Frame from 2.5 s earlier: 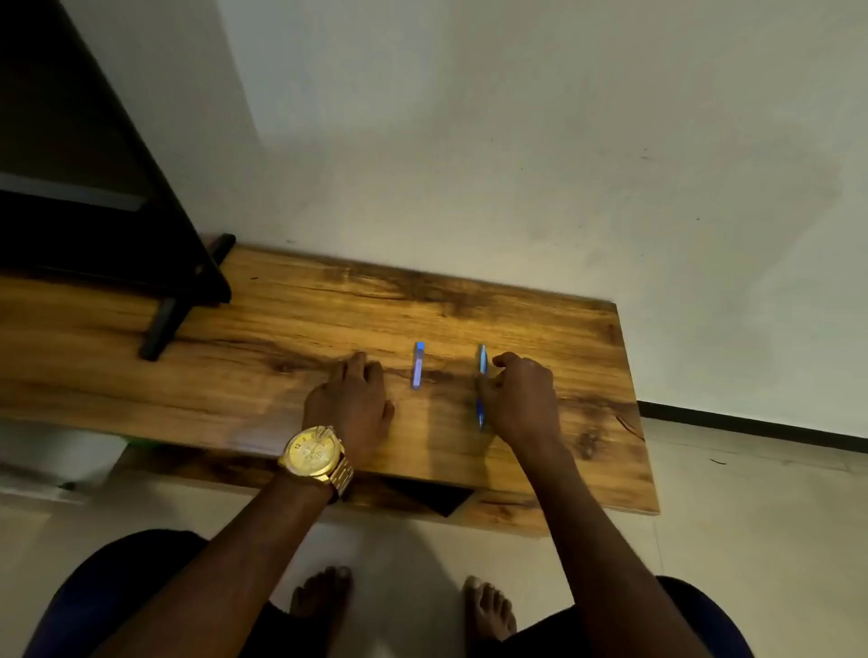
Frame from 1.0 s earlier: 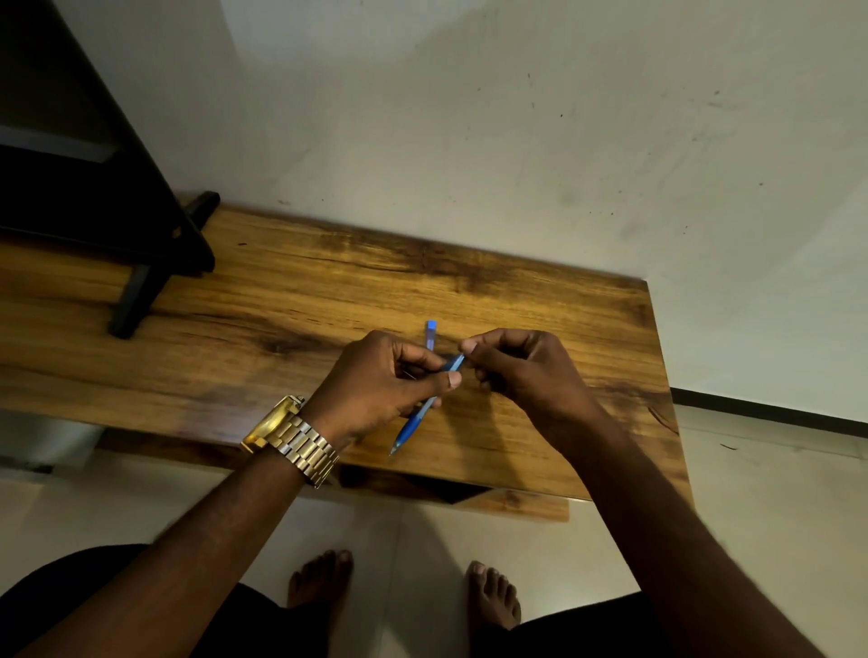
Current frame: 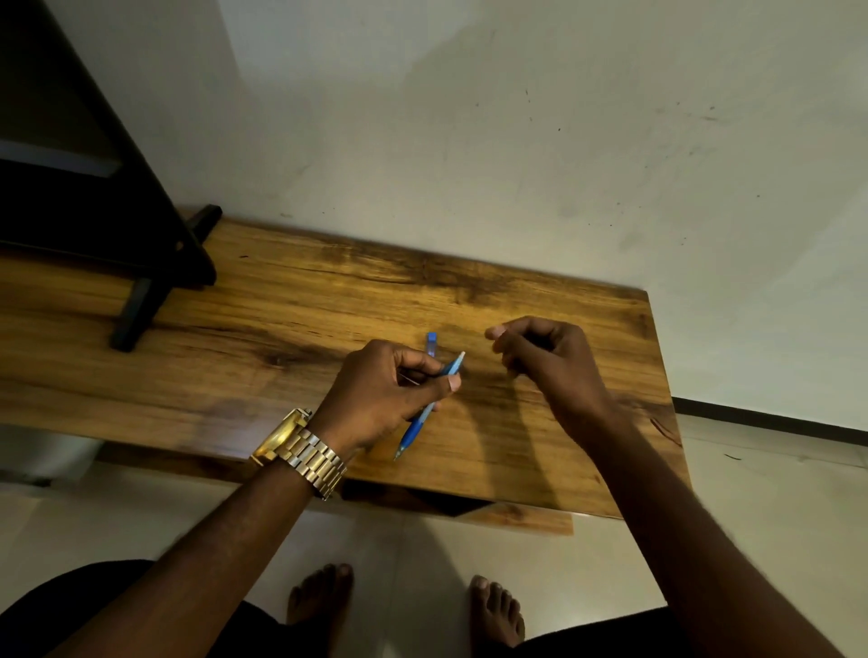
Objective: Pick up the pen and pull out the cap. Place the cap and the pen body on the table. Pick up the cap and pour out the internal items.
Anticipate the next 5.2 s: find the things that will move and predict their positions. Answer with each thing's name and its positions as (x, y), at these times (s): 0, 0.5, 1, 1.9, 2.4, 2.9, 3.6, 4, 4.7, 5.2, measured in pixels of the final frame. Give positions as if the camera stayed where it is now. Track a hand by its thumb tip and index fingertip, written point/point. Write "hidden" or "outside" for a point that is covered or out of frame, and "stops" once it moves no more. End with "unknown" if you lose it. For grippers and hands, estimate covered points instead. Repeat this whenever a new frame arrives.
blue mechanical pencil: (430, 404) (438, 405) (434, 408) (467, 390) (484, 377) (506, 389) stops
translucent purple lead tube: (430, 351) (430, 351) (430, 351) (430, 359) (430, 363) (430, 368) (464, 366) (462, 377) (453, 357) (494, 368)
blue square lead tube cap: (431, 336) (431, 336) (431, 336) (431, 336) (432, 337) (441, 349) (478, 347) (478, 359) (513, 384) (539, 402)
tiny white pencil eraser: (462, 354) (472, 357) hidden hidden hidden hidden hidden hidden (521, 377) (521, 377)
left hand: (455, 382)/(453, 373) (461, 385)/(462, 374) (461, 384)/(457, 375) (469, 356)/(457, 353) (433, 361)/(407, 362) (427, 378)/(410, 376) (455, 390)/(449, 385) (452, 399)/(448, 390) (446, 379)/(439, 373) (475, 379)/(479, 372)
right hand: (495, 338)/(490, 343) (481, 360)/(473, 368) (527, 372)/(534, 379) (464, 399)/(473, 402) (477, 381)/(490, 388) (536, 342)/(522, 360) (493, 350)/(486, 351) (490, 357)/(483, 360) (542, 397)/(549, 399) (640, 334)/(548, 311)

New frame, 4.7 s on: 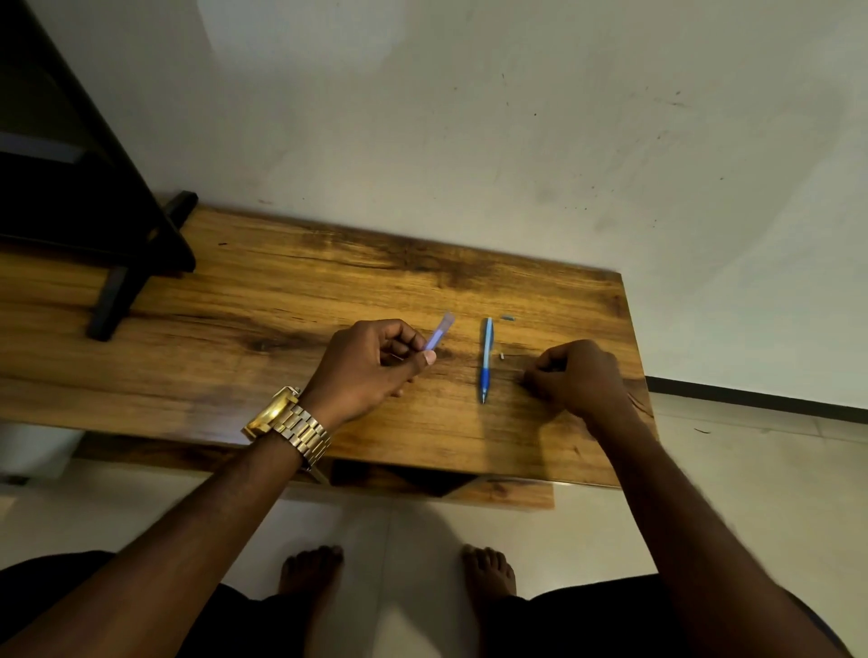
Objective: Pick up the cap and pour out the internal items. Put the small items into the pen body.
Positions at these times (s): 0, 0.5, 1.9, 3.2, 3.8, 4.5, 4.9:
translucent purple lead tube: (437, 336) (476, 345) (520, 341) hidden hidden hidden hidden
blue square lead tube cap: (498, 363) (519, 377) stops
left hand: (431, 359)/(423, 353) (458, 357)/(462, 350) (506, 328)/(508, 322) (523, 368)/(525, 351) (506, 400)/(505, 387) (506, 350)/(495, 345) (493, 334)/(482, 325)
right hand: (523, 375)/(529, 376) (613, 310)/(526, 291) (625, 345)/(533, 314) (610, 323)/(506, 315) (564, 319)/(474, 332) (512, 355)/(506, 353) (581, 314)/(577, 313)

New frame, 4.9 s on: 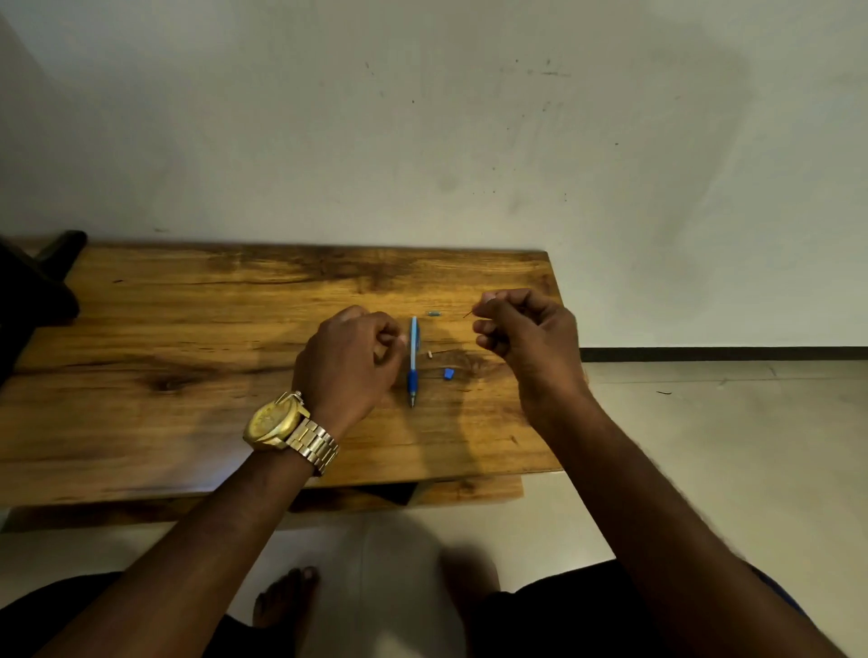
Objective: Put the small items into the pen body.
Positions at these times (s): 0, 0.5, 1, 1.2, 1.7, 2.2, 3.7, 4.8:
blue mechanical pencil: (414, 361) (424, 353) (398, 344) (366, 339) (372, 344) (369, 346) (304, 352) (337, 365)
tiny white pencil eraser: (430, 354) (430, 354) (430, 354) (430, 354) (430, 354) (430, 354) (419, 305) (436, 331)
left hand: (408, 335)/(399, 327) (416, 365)/(403, 356) (404, 361)/(402, 346) (395, 359)/(394, 342) (398, 362)/(400, 343) (396, 362)/(397, 342) (381, 350)/(378, 331) (381, 364)/(387, 346)
right hand: (489, 302)/(485, 301) (508, 295)/(505, 295) (490, 294)/(481, 300) (475, 293)/(466, 303) (477, 297)/(468, 305) (471, 303)/(467, 308) (433, 312)/(429, 296) (448, 336)/(445, 332)

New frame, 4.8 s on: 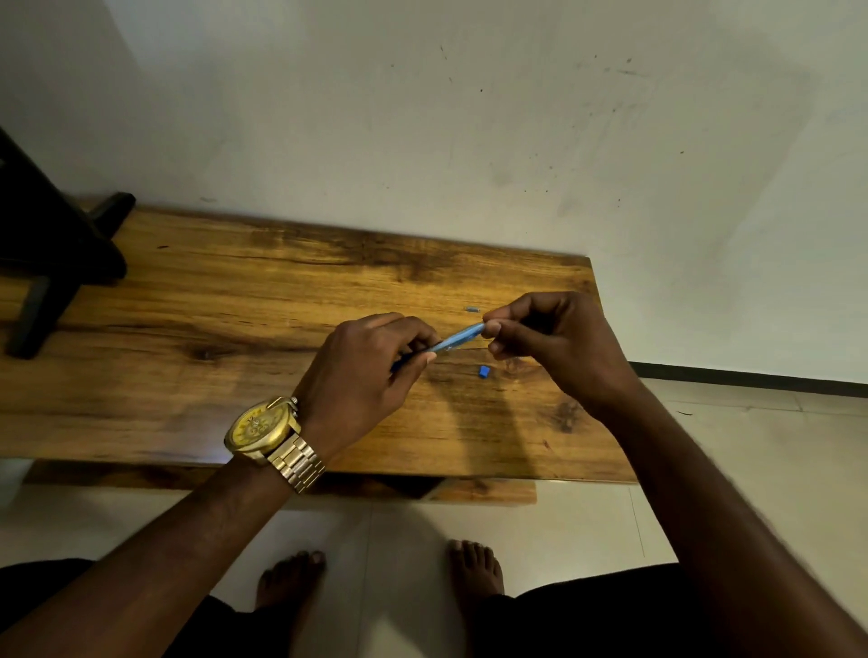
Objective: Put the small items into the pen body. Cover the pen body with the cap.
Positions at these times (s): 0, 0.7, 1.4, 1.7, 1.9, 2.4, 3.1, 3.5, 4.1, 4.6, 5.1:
blue mechanical pencil: (438, 347) (399, 324) (407, 314) (427, 315) (424, 317) (418, 321) (426, 331) (433, 320) (414, 386) stops
translucent purple lead tube: hidden hidden hidden hidden hidden hidden hidden hidden (393, 343) (378, 349) (402, 324)
blue square lead tube cap: (484, 370) (484, 370) (484, 370) (484, 370) (484, 370) (484, 370) (484, 370) (484, 370) (482, 370) (472, 351) (459, 329)
small translucent blue pencil end cap: (472, 309) hidden hidden (490, 271) (480, 276) (472, 290) (469, 301) (469, 270) (435, 347) stops
tiny white pencil eraser: (486, 326) (437, 282) (446, 272) (473, 276) (471, 277) hidden hidden hidden hidden hidden hidden
left hand: (425, 355)/(431, 336) (400, 337)/(399, 321) (407, 324)/(408, 308) (422, 325)/(423, 306) (420, 325)/(423, 305) (416, 331)/(421, 311) (424, 339)/(427, 322) (430, 329)/(433, 311) (429, 393)/(414, 380) (365, 353)/(358, 329) (386, 342)/(382, 334)
right hand: (495, 332)/(491, 328) (477, 304)/(471, 284) (500, 277)/(501, 264) (501, 283)/(493, 266) (498, 280)/(483, 274) (491, 292)/(480, 283) (483, 300)/(467, 298) (472, 293)/(456, 289) (487, 367)/(490, 357) (488, 367)/(486, 360) (466, 339)/(469, 332)

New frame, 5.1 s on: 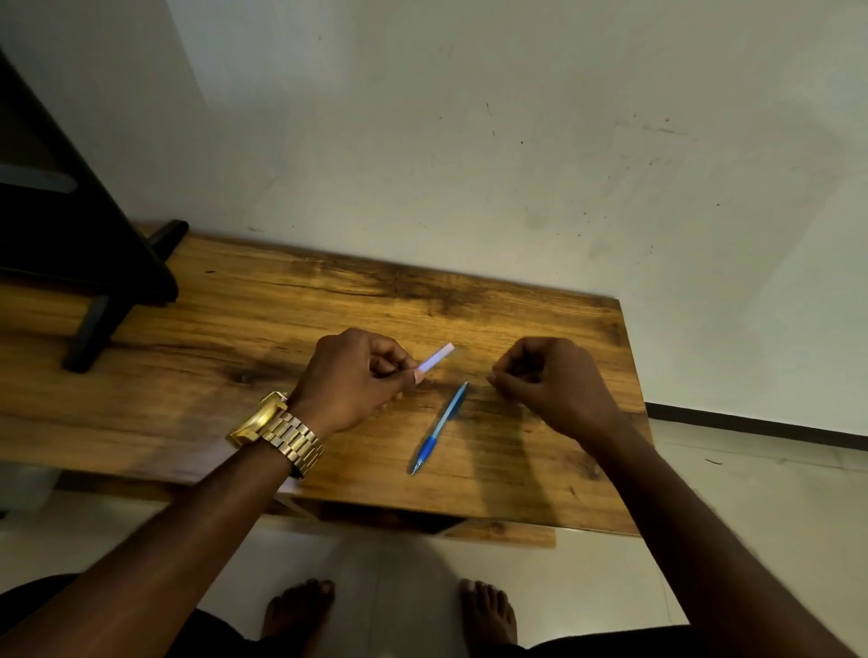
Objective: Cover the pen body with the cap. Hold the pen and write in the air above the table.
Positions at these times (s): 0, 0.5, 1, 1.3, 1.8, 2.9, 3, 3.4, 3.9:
blue mechanical pencil: (439, 427) (439, 427) (439, 427) (439, 427) (439, 427) (557, 314) (591, 320) (583, 354) (559, 348)
translucent purple lead tube: (433, 360) (455, 363) (454, 362) (454, 362) (453, 378) (402, 368) stops
blue square lead tube cap: (490, 368) (480, 346) (478, 344) (478, 344) (474, 366) (408, 349) (400, 348) stops
small translucent blue pencil end cap: (467, 385) (467, 385) (467, 385) (467, 385) (467, 385) (606, 259) (641, 257) (644, 317) (624, 303)
left hand: (417, 377)/(414, 369) (436, 381)/(433, 372) (433, 378)/(430, 369) (433, 378)/(431, 369) (436, 392)/(431, 384) (408, 380)/(381, 392) (411, 380)/(384, 396) (423, 430)/(352, 341) (422, 429)/(358, 345)
right hand: (496, 378)/(499, 371) (484, 348)/(484, 343) (485, 348)/(482, 341) (485, 350)/(482, 344) (483, 368)/(478, 363) (585, 285)/(568, 281) (617, 280)/(596, 266) (646, 300)/(599, 365) (613, 283)/(585, 350)

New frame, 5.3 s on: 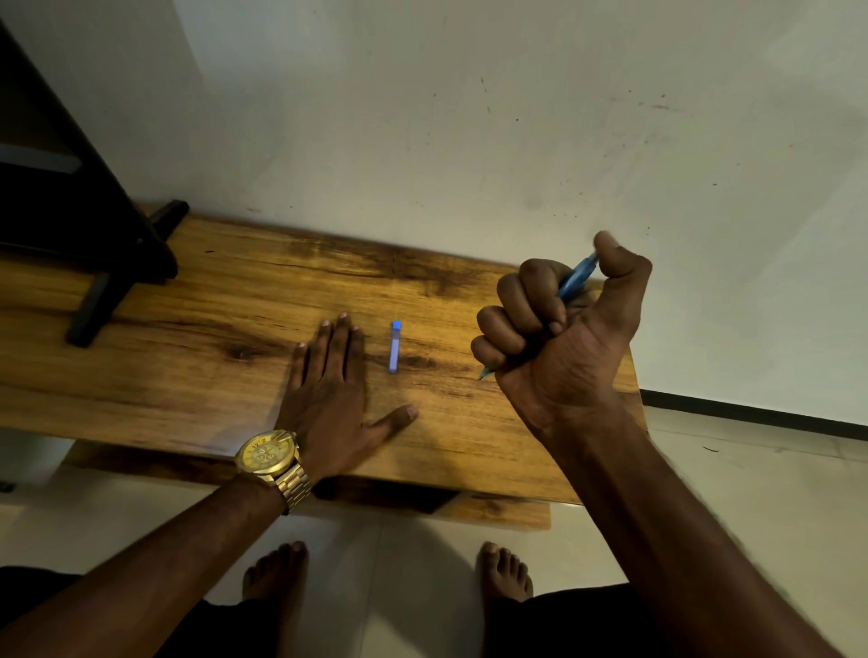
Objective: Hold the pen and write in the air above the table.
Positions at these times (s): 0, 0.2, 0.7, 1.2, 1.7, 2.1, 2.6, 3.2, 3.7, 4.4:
small translucent blue pencil end cap: (593, 258) (586, 264) (597, 269) (615, 260) (612, 261) (602, 273) (603, 273) (606, 271) (608, 266) (611, 265)

